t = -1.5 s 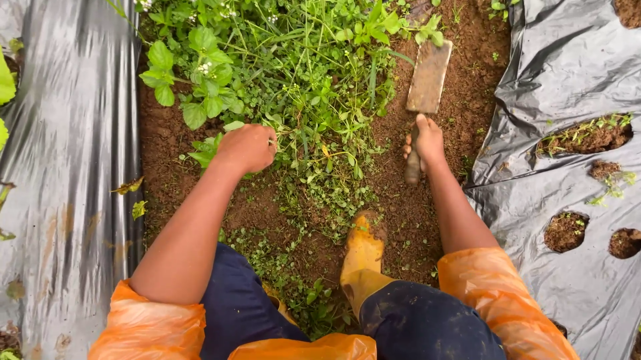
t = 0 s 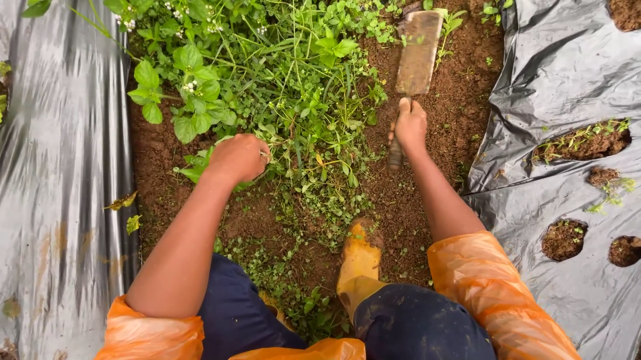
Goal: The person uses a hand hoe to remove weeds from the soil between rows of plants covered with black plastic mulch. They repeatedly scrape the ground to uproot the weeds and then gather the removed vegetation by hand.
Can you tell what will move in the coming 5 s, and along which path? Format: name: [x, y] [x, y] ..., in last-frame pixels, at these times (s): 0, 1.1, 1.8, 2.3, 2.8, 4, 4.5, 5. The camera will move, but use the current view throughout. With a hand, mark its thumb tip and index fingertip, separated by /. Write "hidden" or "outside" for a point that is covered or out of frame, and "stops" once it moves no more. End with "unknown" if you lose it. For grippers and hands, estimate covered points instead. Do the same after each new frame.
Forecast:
cleaver-like hand hoe: [415, 72] [372, 83] [378, 74] [353, 108] [359, 118] [365, 120] [365, 120] [362, 130]
pile of loose green weeds: [322, 165] [322, 165] [322, 165] [320, 151] stops
left hand: [260, 161]/[267, 159] [258, 158]/[263, 157] [251, 156]/[259, 154] [250, 163]/[256, 159] [259, 174]/[264, 171] [264, 175]/[265, 180] [267, 175]/[269, 178] [265, 185]/[268, 187]
right hand: [404, 103]/[398, 110] [375, 105]/[372, 118] [380, 91]/[371, 108] [365, 124]/[377, 144] [355, 135]/[359, 149] [377, 160]/[377, 161] [382, 157]/[381, 156] [381, 165]/[379, 164]

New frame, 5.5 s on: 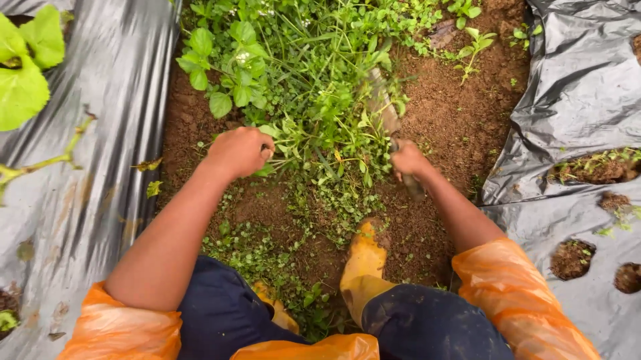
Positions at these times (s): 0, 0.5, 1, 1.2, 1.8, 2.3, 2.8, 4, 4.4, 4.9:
cleaver-like hand hoe: [386, 113] [379, 137] [381, 130] [375, 141] [353, 179] [388, 161] [408, 151] [405, 143] [367, 150] [375, 118]
pile of loose green weeds: [339, 148] [334, 150] [333, 157] [327, 169] [290, 228] stops
left hand: [269, 152]/[272, 157] [262, 154]/[263, 149] [255, 167]/[257, 163] [250, 164]/[254, 161] [257, 153]/[256, 143] [257, 160]/[258, 152] [260, 156]/[264, 151] [265, 153]/[268, 149] [265, 155]/[266, 151] [263, 154]/[263, 150]
right hand: [396, 160]/[391, 157] [399, 171]/[400, 171] [385, 175]/[383, 169] [379, 198]/[378, 198] [385, 213]/[386, 208] [396, 189]/[399, 202] [411, 182]/[408, 197] [405, 175]/[402, 185] [381, 182]/[386, 187] [376, 148]/[374, 155]

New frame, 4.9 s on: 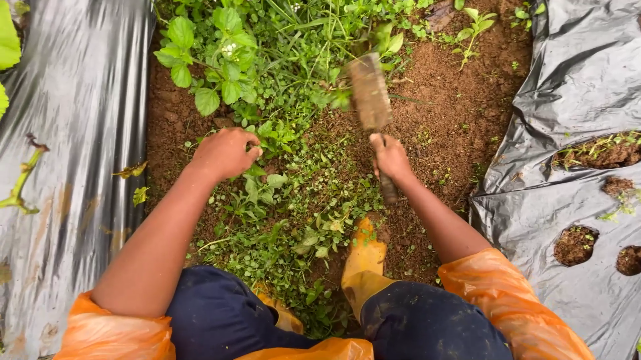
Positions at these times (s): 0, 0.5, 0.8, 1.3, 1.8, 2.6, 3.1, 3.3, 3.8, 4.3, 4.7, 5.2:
cleaver-like hand hoe: [373, 106] [347, 127] [345, 127] [374, 99] [349, 127] [370, 97] [354, 114] [358, 120] [377, 106] [388, 110] [346, 128] [352, 116]
left hand: [257, 150]/[256, 146] [258, 147]/[258, 143] [253, 140]/[249, 132] [240, 124]/[229, 112] [238, 137]/[235, 125] [234, 139]/[233, 125] [234, 140]/[233, 127] [239, 142]/[238, 130] [242, 144]/[240, 131] [242, 146]/[241, 132] [238, 156]/[232, 151] [221, 156]/[214, 163]
right hand: [375, 137]/[373, 145] [353, 152]/[356, 162] [360, 154]/[364, 163] [374, 135]/[374, 143] [362, 154]/[366, 155] [365, 142]/[365, 142] [364, 154]/[368, 154] [374, 159]/[374, 159] [383, 155]/[386, 151] [388, 157]/[388, 155] [369, 166]/[369, 163] [370, 159]/[372, 158]

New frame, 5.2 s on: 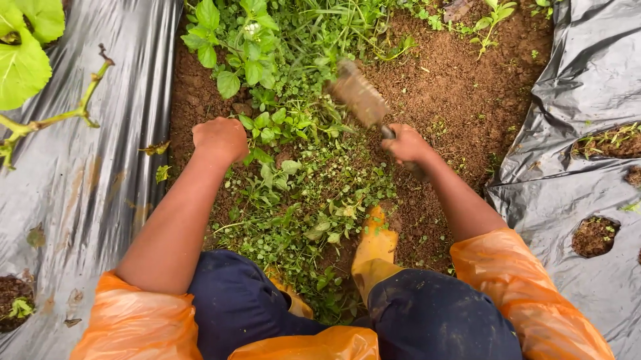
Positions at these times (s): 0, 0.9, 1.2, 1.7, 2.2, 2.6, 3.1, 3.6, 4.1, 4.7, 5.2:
cleaver-like hand hoe: [366, 105] [346, 134] [339, 140] [351, 114] [344, 148] [351, 150] [352, 88] [337, 151] [361, 137] [376, 139] [353, 124]
left hand: [237, 139]/[230, 147] [249, 147]/[241, 144] [254, 156]/[248, 154] [248, 167]/[239, 173] [247, 170]/[236, 172] [248, 168]/[237, 168] [240, 173]/[226, 176] [236, 162]/[222, 164] [234, 158]/[217, 149] [236, 168]/[217, 167] [237, 167]/[221, 167]
right hand: [383, 149]/[384, 148] [370, 164]/[368, 159] [365, 173]/[368, 170] [374, 155]/[374, 153] [366, 176]/[363, 176] [379, 166]/[372, 165] [387, 120]/[385, 111] [382, 173]/[378, 175] [410, 162]/[399, 156] [407, 185]/[406, 180] [383, 170]/[377, 161]

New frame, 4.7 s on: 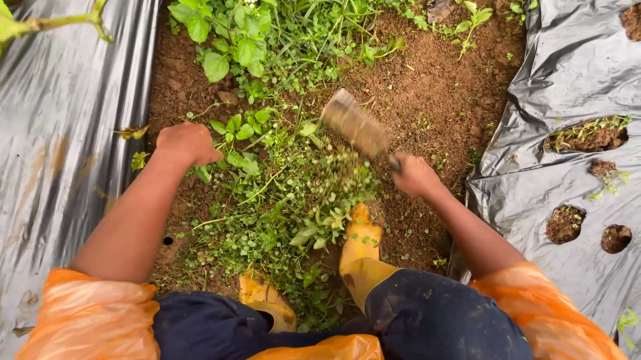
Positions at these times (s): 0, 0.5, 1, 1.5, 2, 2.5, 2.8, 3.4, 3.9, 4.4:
cleaver-like hand hoe: [364, 132] [342, 115] [347, 112] [331, 94] [291, 134] [303, 98] [298, 108] [288, 205] [334, 171] [290, 159]
pile of loose green weeds: [292, 205] [282, 208] [282, 208] [282, 208] [277, 205] [276, 209] [276, 209] [283, 242] [282, 224] [278, 223]
left hand: [222, 155]/[200, 155] [223, 155]/[204, 156] [224, 156]/[208, 159] [230, 164]/[213, 164] [224, 176]/[210, 170] [208, 185]/[198, 176] [191, 198]/[184, 189] [201, 132]/[198, 125] [201, 118]/[204, 112] [191, 112]/[188, 108]
right hand: [395, 177]/[393, 172] [371, 162]/[365, 153] [364, 160]/[363, 154] [333, 139]/[335, 133] [336, 159]/[333, 155] [334, 149]/[333, 146] [342, 143]/[336, 142] [341, 199]/[340, 203] [383, 184]/[375, 185] [333, 164]/[333, 166]

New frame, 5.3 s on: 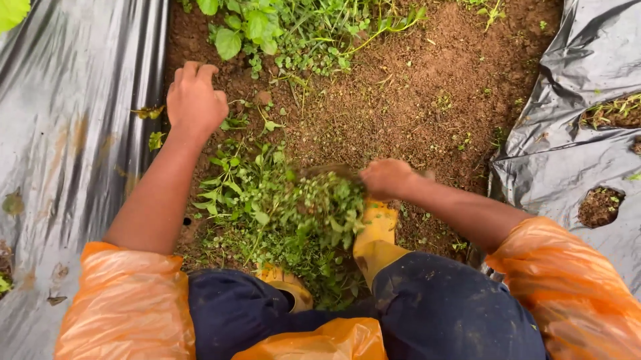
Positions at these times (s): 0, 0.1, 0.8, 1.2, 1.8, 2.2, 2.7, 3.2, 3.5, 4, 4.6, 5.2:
cleaver-like hand hoe: [339, 173] [329, 166] [280, 128] [300, 99] [285, 109] [290, 129] [340, 95] [360, 75] [354, 71] [330, 63] [327, 63] [324, 62]
pile of loose green weeds: [295, 218] [291, 233] [286, 217] stops
broad-leaved weed with white flowers: [248, 14] [248, 14] [248, 14] [248, 14] [248, 14] [248, 14] [248, 14] [248, 14] [248, 14] [248, 14] outside [242, 15]
left hand: [212, 93]/[213, 69] [217, 94]/[215, 69] [191, 87]/[192, 69] [199, 80]/[205, 64] [189, 65]/[192, 45] [188, 56]/[183, 32] [162, 24]/outside [150, 25]/outside [132, 42]/outside [173, 22]/outside [251, 12]/outside [238, 21]/[235, 15]
right hand: [375, 184]/[377, 190] [362, 205]/[360, 204] [342, 146]/[319, 146] [347, 131]/[340, 132] [341, 134]/[325, 132] [335, 148]/[327, 142] [369, 135]/[365, 136] [359, 120]/[358, 120] [359, 113]/[357, 112] [352, 111]/[343, 107] [345, 110]/[344, 103] [337, 103]/[337, 99]

